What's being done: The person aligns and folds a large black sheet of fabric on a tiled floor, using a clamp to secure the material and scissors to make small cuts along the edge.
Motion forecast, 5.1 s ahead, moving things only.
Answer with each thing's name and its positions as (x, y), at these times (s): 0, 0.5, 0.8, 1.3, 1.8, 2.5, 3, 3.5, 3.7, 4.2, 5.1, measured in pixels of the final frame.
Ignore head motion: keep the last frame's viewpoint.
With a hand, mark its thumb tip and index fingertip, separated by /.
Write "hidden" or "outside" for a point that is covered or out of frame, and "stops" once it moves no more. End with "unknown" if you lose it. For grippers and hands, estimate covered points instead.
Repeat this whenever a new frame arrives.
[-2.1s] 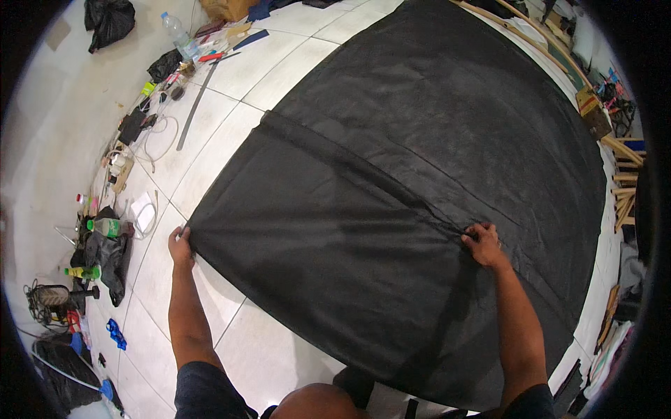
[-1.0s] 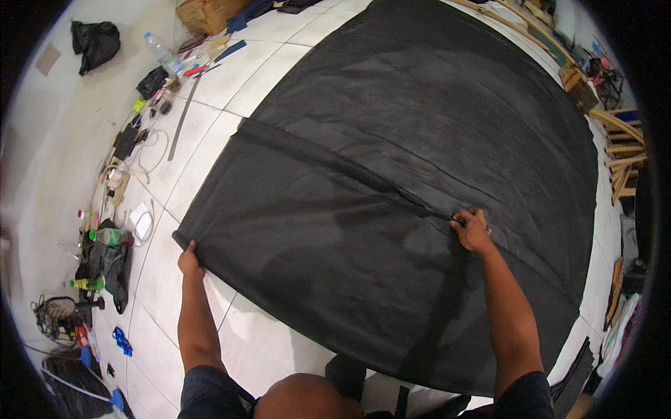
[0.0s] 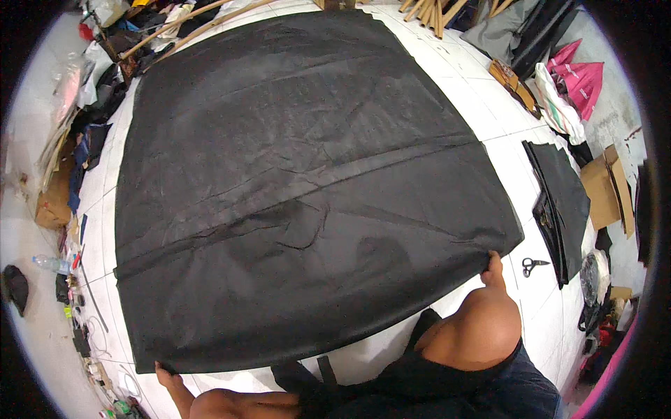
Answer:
large black fabric sheet: (306, 191) (307, 195) (310, 205) (314, 231) (292, 189) (311, 165) (308, 154) (267, 159) (269, 172) (256, 194) (219, 219)
left hand: (157, 357)/(161, 349) (104, 340)/(107, 333) (163, 363)/(166, 358) (161, 391)/(162, 384) (87, 278)/(83, 273) (220, 299)/(200, 274) (177, 290)/(159, 294) (148, 290)/(155, 284) (172, 316)/(179, 310) (153, 350)/(157, 346) (148, 355)/(148, 356)
right hand: (491, 249)/(486, 249) (543, 182)/(539, 178) (522, 231)/(522, 227) (546, 255)/(542, 252) (502, 126)/(501, 126) (412, 242)/(417, 212) (445, 217)/(458, 208) (479, 201)/(472, 198) (487, 228)/(479, 228) (491, 235)/(485, 235) (315, 175)/(304, 158)

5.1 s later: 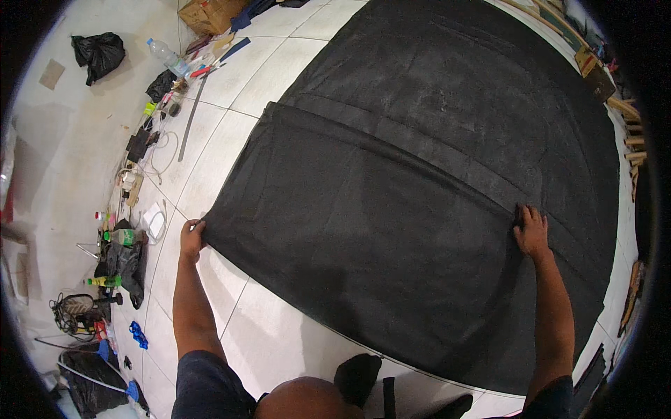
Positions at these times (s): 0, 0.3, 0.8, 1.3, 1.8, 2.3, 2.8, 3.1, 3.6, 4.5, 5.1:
large black fabric sheet: (430, 183) (426, 188) (443, 198) (456, 189) (517, 233) (546, 261) (548, 276) stops
left hand: (204, 223)/(202, 223) (205, 226)/(204, 233) (208, 230)/(197, 231) (263, 277)/(266, 274) (303, 241)/(301, 239) (427, 206)/(419, 178) (515, 246)/(519, 232) (511, 243)/(513, 227) stops
right hand: (520, 228)/(525, 205) (520, 222)/(522, 212) (541, 266)/(545, 252) (512, 386)/(501, 387) (516, 396)/(513, 395) (532, 399)/(528, 401) (537, 401)/(534, 402) (536, 401)/(536, 401) (534, 405)/(540, 402) (540, 397)/(538, 398) (542, 398)/(539, 401)

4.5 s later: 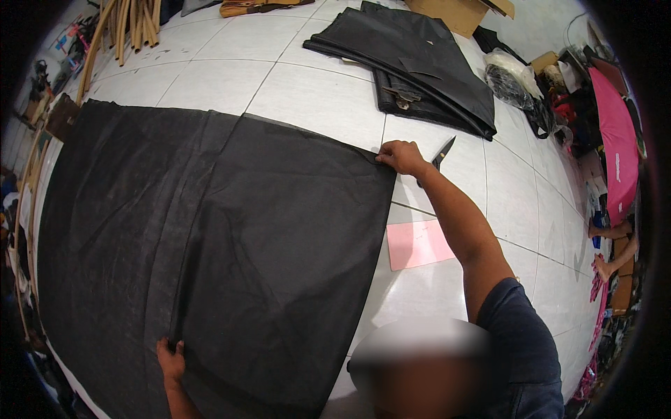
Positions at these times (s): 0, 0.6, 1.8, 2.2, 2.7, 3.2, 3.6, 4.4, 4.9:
large black fabric sheet: (199, 253) (203, 254) (203, 257) (201, 259) (216, 312) (214, 327) (211, 330) (217, 331) (145, 324)
wide metal clamp: (404, 102) (404, 102) (404, 102) (409, 100) (402, 299) (370, 290) (368, 287) (416, 320) (154, 225)
left hand: (178, 344)/(166, 340) (179, 346)/(167, 341) (175, 351)/(164, 344) (177, 346)/(162, 339) outside outside outside outside outside
right hand: (379, 159)/(384, 157) (381, 154)/(389, 151) (402, 121)/(402, 108) (409, 108)/(421, 100) (415, 302)/(415, 303) (383, 307)/(383, 310) (373, 292)/(374, 300) (440, 219)/(434, 215) (172, 107)/(201, 82)

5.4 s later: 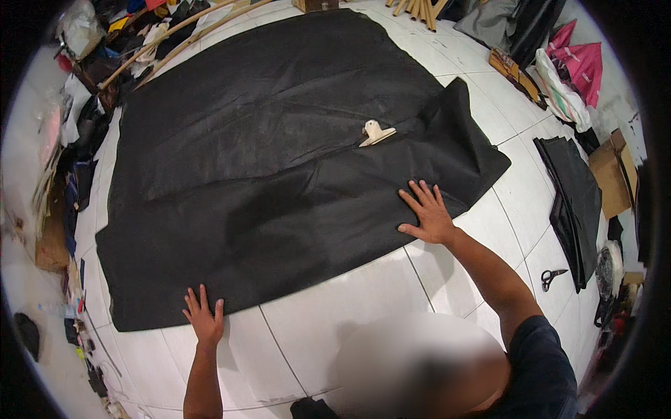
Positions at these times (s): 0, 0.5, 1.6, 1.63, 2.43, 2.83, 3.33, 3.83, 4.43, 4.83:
large black fabric sheet: (288, 168) (290, 168) (321, 189) (322, 188) (333, 220) (339, 212) (355, 197) (363, 196) (356, 195) (358, 197)
wide metal clamp: (375, 133) (375, 133) (375, 133) (375, 133) (391, 197) (403, 178) (413, 158) (514, 326) hidden hidden
left hand: (221, 303)/(200, 288) (166, 314)/(175, 315) (195, 365)/(195, 362) (193, 365)/(192, 362) (284, 260)/(267, 235) (276, 247)/(261, 222) (298, 246)/(281, 213) (310, 223)/(301, 207) (301, 219)/(294, 213) (307, 219)/(295, 208)
right hand: (400, 229)/(405, 193) (466, 199)/(466, 210) (515, 252)/(512, 252) (516, 252)/(514, 254) (397, 192)/(394, 174) (406, 188)/(409, 170) (418, 171)/(420, 155) (507, 317)/(507, 307) (531, 228)/(531, 231) (529, 230)/(528, 235)

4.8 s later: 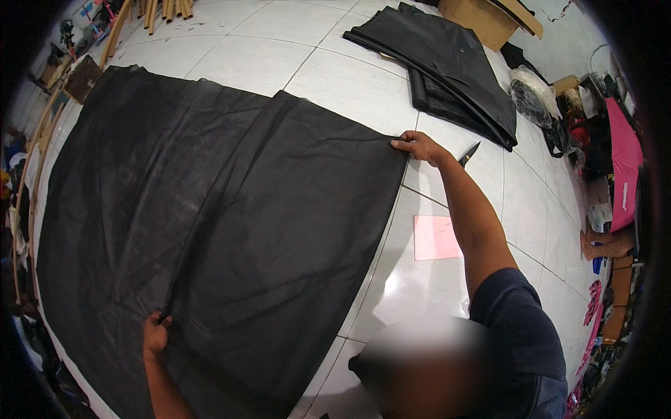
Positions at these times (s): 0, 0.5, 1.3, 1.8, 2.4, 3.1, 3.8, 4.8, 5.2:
large black fabric sheet: (210, 241) (214, 240) (201, 264) (165, 344) (166, 411) (169, 416) (164, 418) (156, 417) (158, 414)
left hand: (169, 320)/(160, 313) (176, 322)/(165, 317) outside outside outside outside outside outside outside
right hand: (392, 145)/(398, 146) (405, 158)/(418, 159) (395, 190)/(409, 182) (405, 163)/(409, 160) (179, 369)/(168, 359) (180, 368)/(164, 359) (182, 366)/(164, 358) (176, 366)/(166, 360) (177, 364)/(166, 358)

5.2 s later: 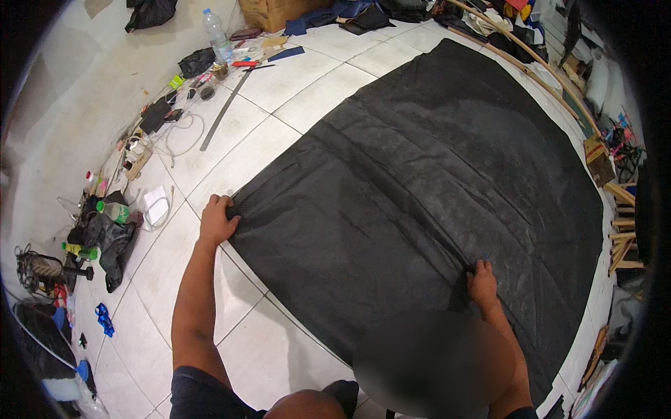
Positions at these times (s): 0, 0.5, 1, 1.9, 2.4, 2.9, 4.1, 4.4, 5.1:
left hand: (238, 220)/(232, 206) (236, 215)/(227, 203) (228, 221)/(217, 213) (230, 229)/(226, 221) (227, 229)/(229, 217) (225, 227)/(224, 216) (220, 213)/(219, 217) (219, 215)/(214, 215) (239, 232)/(242, 231)
right hand: (471, 275)/(478, 265) (474, 273)/(479, 265) (474, 272)/(480, 266) (473, 273)/(480, 264) (475, 272)/(481, 264) (474, 272)/(480, 265) (468, 269)/(473, 264) (463, 266)/(468, 258) (467, 259)/(473, 252)

